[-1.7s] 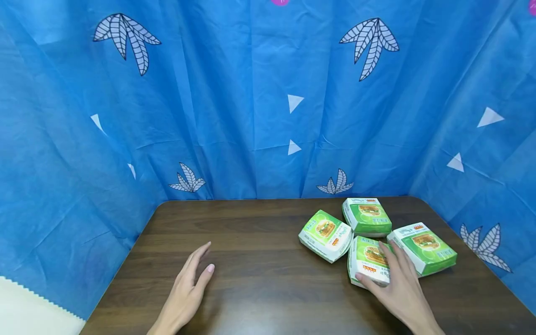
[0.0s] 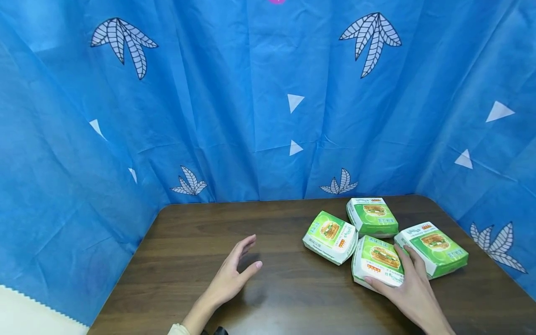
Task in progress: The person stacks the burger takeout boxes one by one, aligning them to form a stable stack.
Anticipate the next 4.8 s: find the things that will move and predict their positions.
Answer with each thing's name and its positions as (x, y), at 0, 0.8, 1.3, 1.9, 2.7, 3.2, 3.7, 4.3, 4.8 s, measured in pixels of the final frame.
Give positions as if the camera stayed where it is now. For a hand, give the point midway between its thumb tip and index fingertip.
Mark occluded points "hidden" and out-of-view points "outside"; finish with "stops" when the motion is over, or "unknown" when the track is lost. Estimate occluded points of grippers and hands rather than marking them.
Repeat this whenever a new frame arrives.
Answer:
green and white burger box: (379, 263) (381, 259) (375, 257) (364, 251) (343, 246) (334, 246) (327, 247) (318, 250) (308, 256)
right hand: (386, 263) (387, 259) (379, 259) (365, 254) (345, 248) (335, 249) (327, 249) (317, 253) (306, 259)

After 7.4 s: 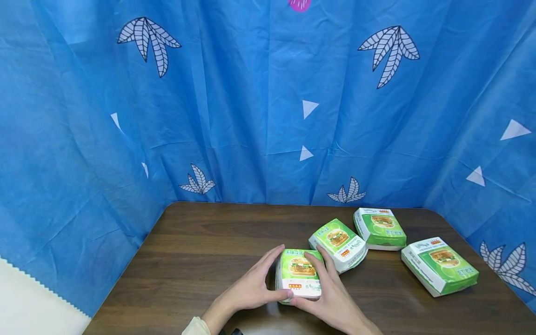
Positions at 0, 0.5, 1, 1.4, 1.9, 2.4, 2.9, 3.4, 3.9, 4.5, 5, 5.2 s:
right hand: (296, 278) (296, 278) (301, 270) (311, 260) (322, 252) (332, 248) (339, 245) (343, 244) stops

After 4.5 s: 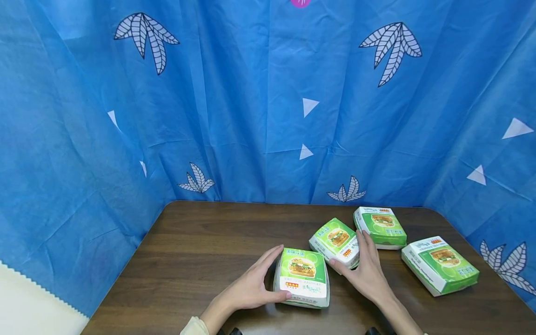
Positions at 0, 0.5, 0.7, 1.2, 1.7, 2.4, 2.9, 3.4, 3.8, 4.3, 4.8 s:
green and white burger box: (337, 243) (337, 243) (337, 242) (338, 243) (338, 242) (340, 239) (340, 237) (336, 236) (333, 237) (328, 239) (323, 243)

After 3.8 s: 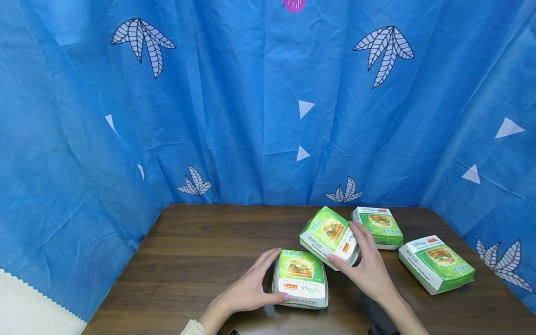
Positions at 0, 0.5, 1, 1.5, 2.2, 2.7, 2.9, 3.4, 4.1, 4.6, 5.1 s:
green and white burger box: (301, 277) (300, 278) (300, 280) (300, 287) (300, 295) (300, 297) stops
green and white burger box: (330, 237) (325, 239) (320, 243) (314, 249) (308, 259) (307, 263) stops
right hand: (341, 239) (336, 241) (330, 246) (324, 251) (317, 262) stops

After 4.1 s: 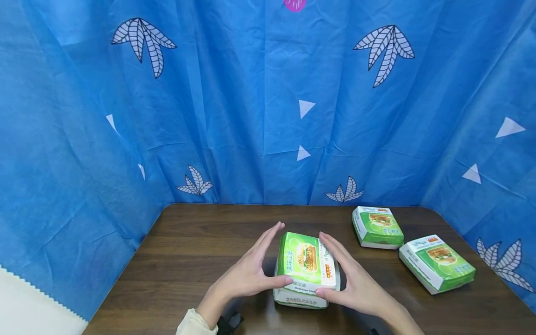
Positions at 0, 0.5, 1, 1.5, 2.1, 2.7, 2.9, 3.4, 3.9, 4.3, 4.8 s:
right hand: (317, 264) (316, 264) (316, 263) (321, 260) (330, 252) (350, 239) (358, 235) (376, 229) (392, 224) (404, 222) (417, 223)

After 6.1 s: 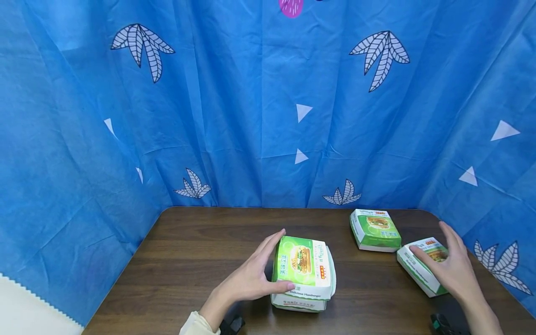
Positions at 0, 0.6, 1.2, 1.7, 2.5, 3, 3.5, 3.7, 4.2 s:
right hand: (433, 234) (438, 237) (432, 245) (428, 248) stops

